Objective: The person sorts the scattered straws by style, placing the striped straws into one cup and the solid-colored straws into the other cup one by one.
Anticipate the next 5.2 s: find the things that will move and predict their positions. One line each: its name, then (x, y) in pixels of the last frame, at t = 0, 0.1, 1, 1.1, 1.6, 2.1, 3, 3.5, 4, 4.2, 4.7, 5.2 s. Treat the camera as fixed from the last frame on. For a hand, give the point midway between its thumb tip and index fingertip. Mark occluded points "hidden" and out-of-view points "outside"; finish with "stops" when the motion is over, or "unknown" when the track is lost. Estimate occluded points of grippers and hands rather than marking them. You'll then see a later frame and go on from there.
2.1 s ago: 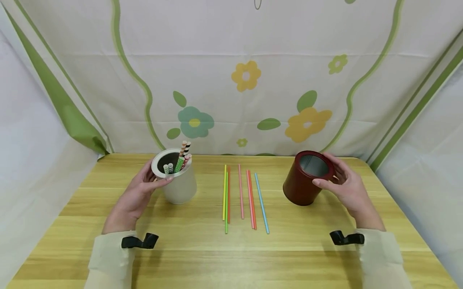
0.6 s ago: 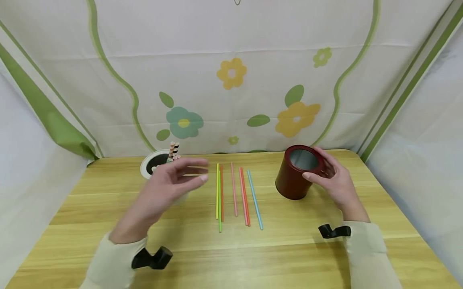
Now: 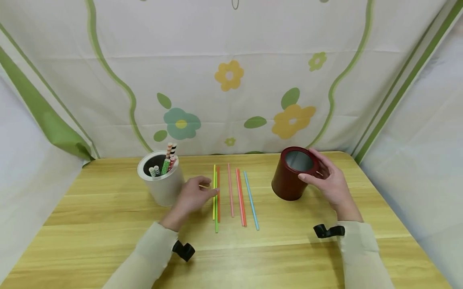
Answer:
yellow straw: (214, 192) (214, 192) (214, 191) (214, 191) (214, 190) (224, 184) (239, 175) (247, 159) (257, 141) (263, 140) (271, 145) (280, 157)
left hand: (214, 187) (213, 188) (214, 188) (214, 187) (212, 183) (221, 174) (230, 163) (238, 150) (250, 133) (255, 131) (266, 139) (275, 157)

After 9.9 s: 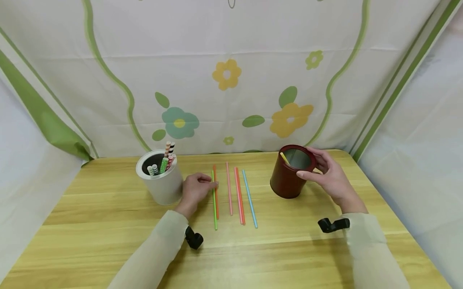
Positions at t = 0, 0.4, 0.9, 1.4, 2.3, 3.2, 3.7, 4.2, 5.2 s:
green straw: (214, 199) (215, 199) (213, 200) (212, 199) (211, 197) (229, 183) (234, 152) (239, 137) (266, 146)
left hand: (214, 183) (215, 183) (215, 184) (215, 183) (215, 182) (229, 160) (223, 142) (224, 129) (256, 141)

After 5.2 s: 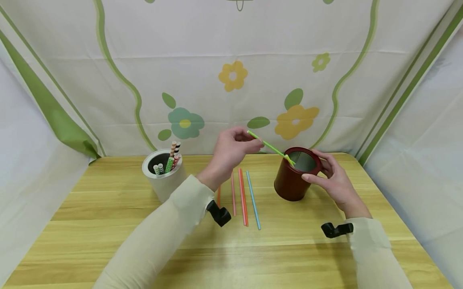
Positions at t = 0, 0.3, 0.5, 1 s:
green straw: (271, 148) (277, 153) (281, 156) (287, 160)
left hand: (261, 142) (267, 151) (269, 155) (278, 159)

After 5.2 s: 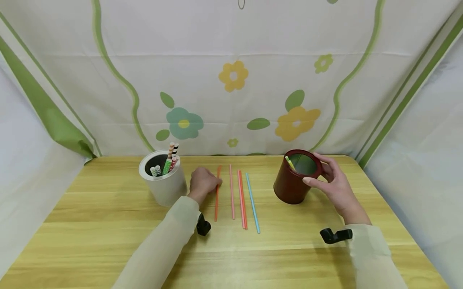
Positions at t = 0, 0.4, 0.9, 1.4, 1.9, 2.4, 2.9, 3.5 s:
orange straw: (217, 193) (217, 193) (217, 193) (221, 179) (230, 169) (240, 152) (242, 142) (249, 136)
left hand: (219, 184) (217, 185) (217, 183) (223, 165) (229, 151) (228, 140) (227, 133) (238, 128)

